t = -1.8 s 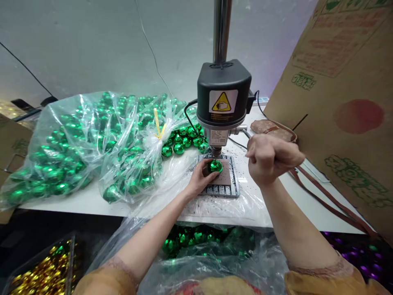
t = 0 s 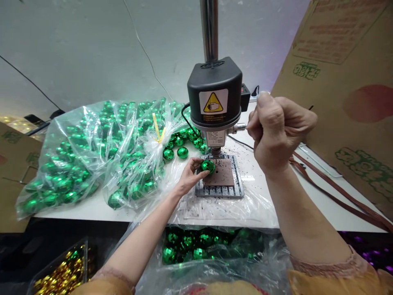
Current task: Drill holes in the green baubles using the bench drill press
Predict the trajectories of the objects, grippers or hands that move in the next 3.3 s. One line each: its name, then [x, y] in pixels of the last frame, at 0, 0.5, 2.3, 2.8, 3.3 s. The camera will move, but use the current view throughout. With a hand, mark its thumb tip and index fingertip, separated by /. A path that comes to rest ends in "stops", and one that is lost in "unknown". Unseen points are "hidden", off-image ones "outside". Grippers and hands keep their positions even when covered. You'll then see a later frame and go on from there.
shiny green bauble: [208, 167] [213, 165] [219, 168] [177, 256] hidden
left hand: [210, 171]/[203, 162] [216, 171]/[211, 158] [223, 175]/[216, 161] [192, 237]/[189, 222] [193, 161]/[191, 153]

